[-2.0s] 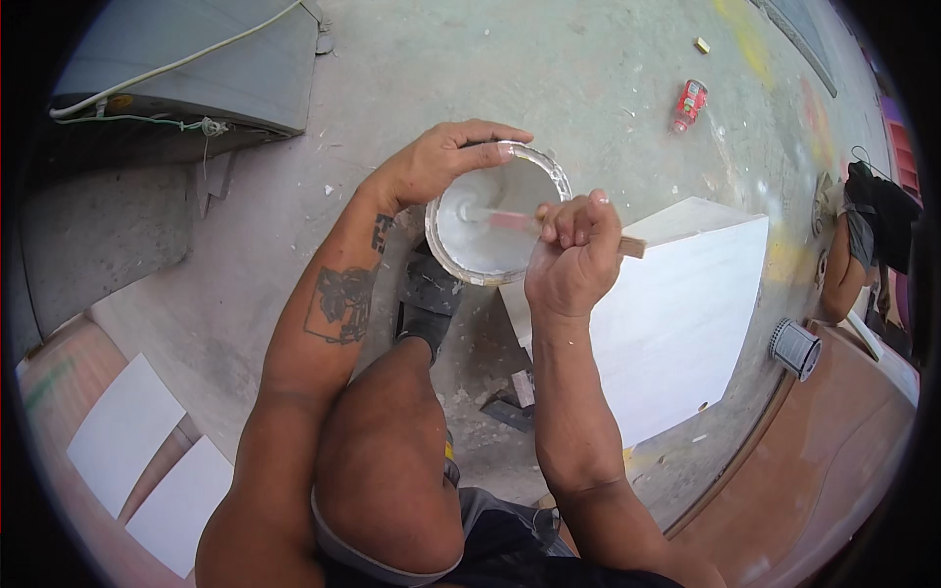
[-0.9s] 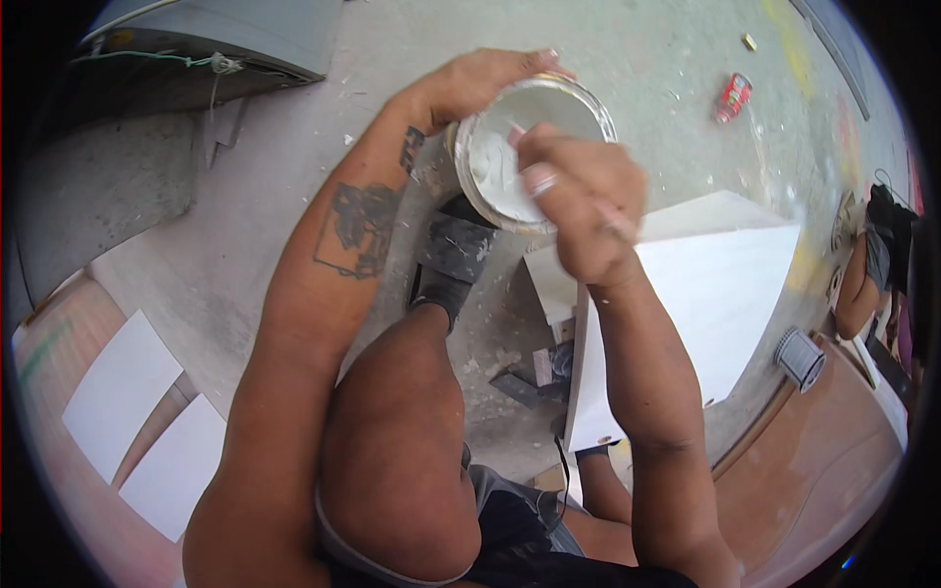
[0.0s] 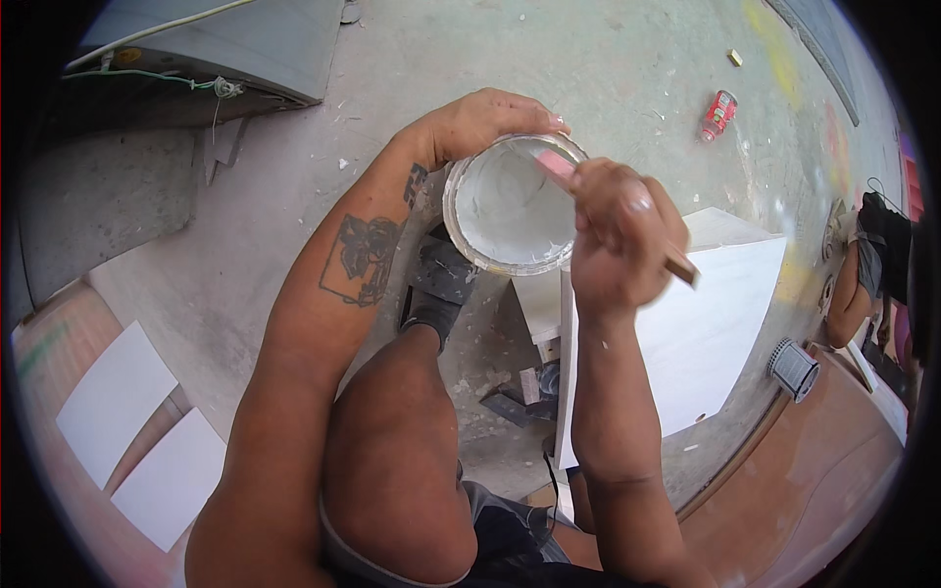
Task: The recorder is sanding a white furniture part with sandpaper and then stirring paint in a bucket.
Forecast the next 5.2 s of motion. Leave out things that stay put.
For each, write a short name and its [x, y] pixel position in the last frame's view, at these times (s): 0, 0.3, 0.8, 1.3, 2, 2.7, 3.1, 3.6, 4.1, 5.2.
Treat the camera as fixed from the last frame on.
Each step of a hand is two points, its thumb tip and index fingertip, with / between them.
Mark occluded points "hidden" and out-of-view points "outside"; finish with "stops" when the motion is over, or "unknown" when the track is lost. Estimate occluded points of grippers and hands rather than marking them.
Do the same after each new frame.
wooden stir stick with pink band: [565, 173] [542, 227] [515, 201] [531, 172] [534, 229] [542, 229] [514, 204] [529, 193] [562, 180] [565, 204]
left hand: [559, 121]/[564, 135] [555, 120]/[560, 133] [554, 123]/[562, 137] [553, 130]/[561, 137] [550, 137]/[561, 143] [547, 125]/[560, 130] [560, 144]/[569, 145] [566, 146]/[574, 144] stops
right hand: [636, 193]/[588, 202] [592, 206]/[566, 237] [537, 199]/[526, 231] [560, 177]/[544, 207] [552, 231]/[552, 264] [575, 207]/[568, 254] [560, 186]/[535, 220] [568, 202]/[547, 229] [610, 190]/[578, 210] [637, 221]/[589, 226]

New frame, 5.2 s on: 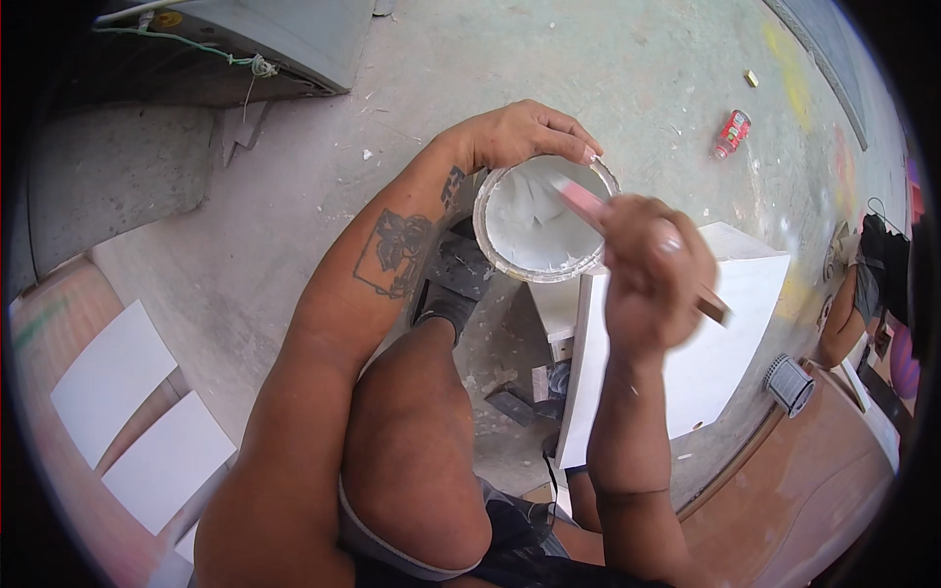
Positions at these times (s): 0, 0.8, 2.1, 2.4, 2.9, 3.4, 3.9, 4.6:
wooden stir stick with pink band: [594, 210] [563, 213] [576, 235] [578, 199] [590, 183] [608, 198] [611, 221] [572, 200]
left hand: [585, 161]/[593, 159] [591, 160]/[597, 159] [594, 146]/[595, 155] stops
right hand: [658, 230]/[613, 232] [597, 214]/[575, 244] [626, 214]/[599, 239] [628, 211]/[600, 230] [648, 194]/[616, 219] [665, 197]/[624, 215] [677, 212]/[628, 227] [618, 206]/[586, 227]

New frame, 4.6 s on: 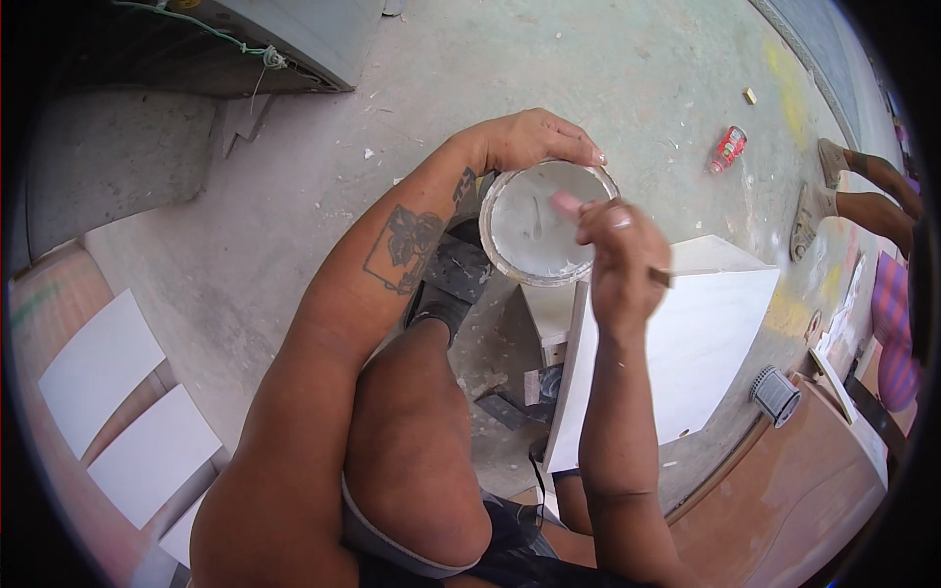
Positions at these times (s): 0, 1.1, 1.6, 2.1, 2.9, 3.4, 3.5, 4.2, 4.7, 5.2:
wooden stir stick with pink band: [573, 207] [605, 197] [607, 235] [587, 251] [590, 183] [591, 218] [592, 188] [574, 198] [581, 179] [575, 190]
right hand: [618, 215]/[585, 235] [650, 203]/[612, 214] [683, 223]/[646, 263] [653, 233]/[614, 253] [615, 188]/[591, 208] [665, 221]/[620, 231] [634, 205]/[604, 215] [607, 209]/[590, 232] [622, 177]/[606, 211] [622, 203]/[598, 220]

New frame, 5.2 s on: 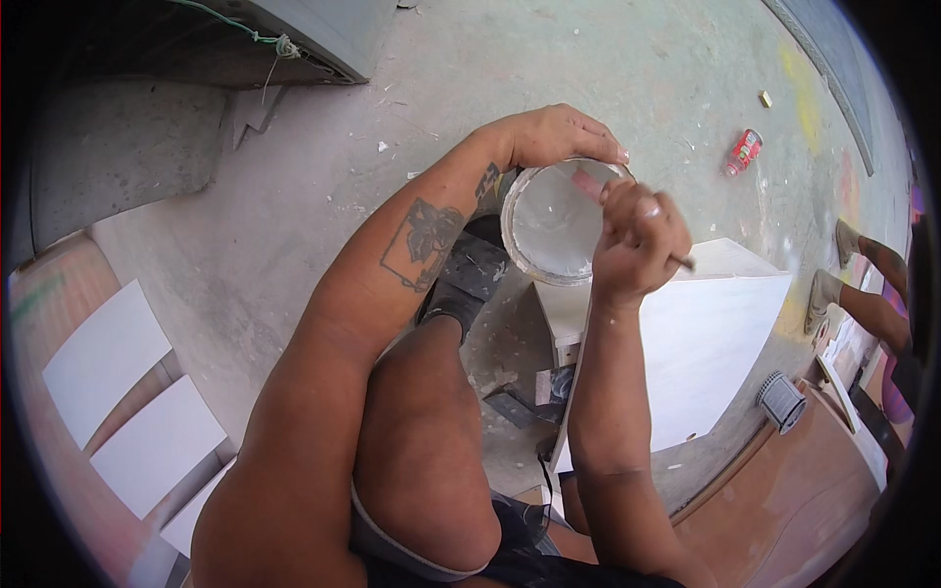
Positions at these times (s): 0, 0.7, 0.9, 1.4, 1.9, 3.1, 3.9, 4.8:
wooden stir stick with pink band: [594, 190] [583, 219] [610, 249] [596, 254] [585, 252] [620, 255] [584, 202] [628, 230]
right hand: [642, 204]/[617, 221] [628, 233]/[616, 265] [678, 243]/[655, 275] [647, 248]/[617, 264] [639, 249]/[600, 254] [675, 243]/[633, 262] [629, 204]/[595, 229] [695, 210]/[662, 242]

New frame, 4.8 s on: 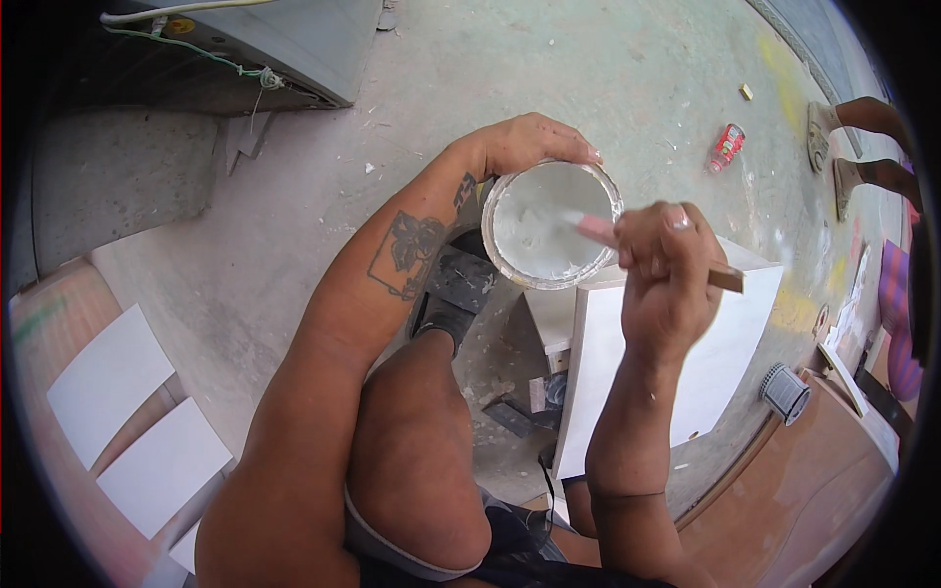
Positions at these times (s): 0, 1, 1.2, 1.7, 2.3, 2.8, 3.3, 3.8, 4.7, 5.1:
wooden stir stick with pink band: [607, 235] [581, 250] [582, 189] [586, 195] [578, 189] [595, 193] [590, 198] [597, 196] [608, 244] [570, 251]
right hand: [672, 211]/[642, 245] [620, 231]/[606, 263] [624, 199]/[591, 205] [622, 201]/[590, 210] [615, 204]/[582, 210] [630, 205]/[598, 221] [624, 204]/[594, 210] [628, 198]/[599, 219] [634, 228]/[616, 263] [577, 246]/[582, 278]

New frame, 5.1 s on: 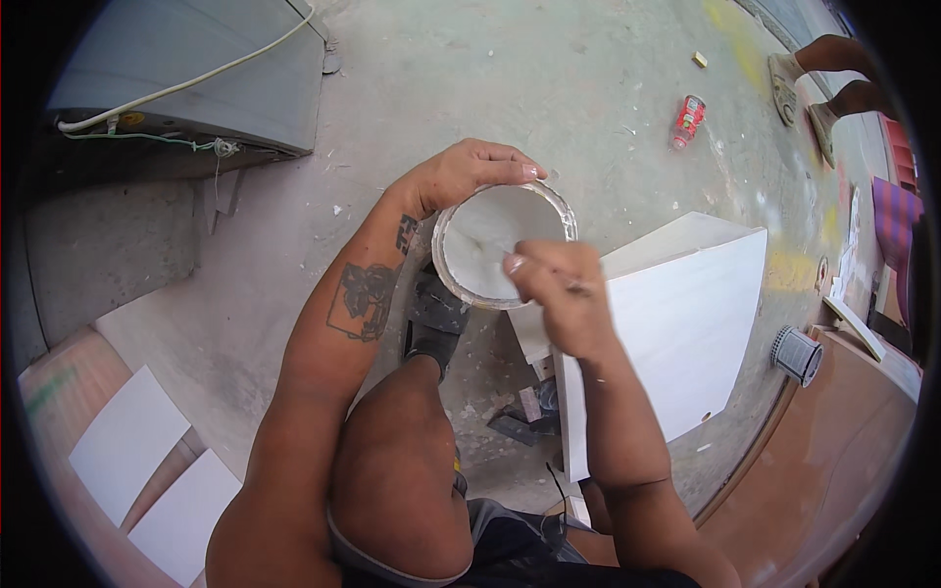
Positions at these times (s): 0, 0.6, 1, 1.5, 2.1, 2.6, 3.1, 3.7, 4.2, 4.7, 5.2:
wooden stir stick with pink band: [518, 263] [531, 257] [515, 263] [525, 265] [552, 252] [543, 247] [527, 235] [504, 227] [495, 243] [528, 249] [516, 261]
right hand: [521, 258]/[537, 287] [542, 227]/[552, 267] [551, 237]/[537, 279] [553, 247]/[537, 272] [599, 225]/[572, 257] [580, 231]/[552, 258] [554, 232]/[544, 264] [515, 252]/[531, 276] [524, 241]/[523, 272] [546, 243]/[546, 266] [538, 246]/[539, 281]

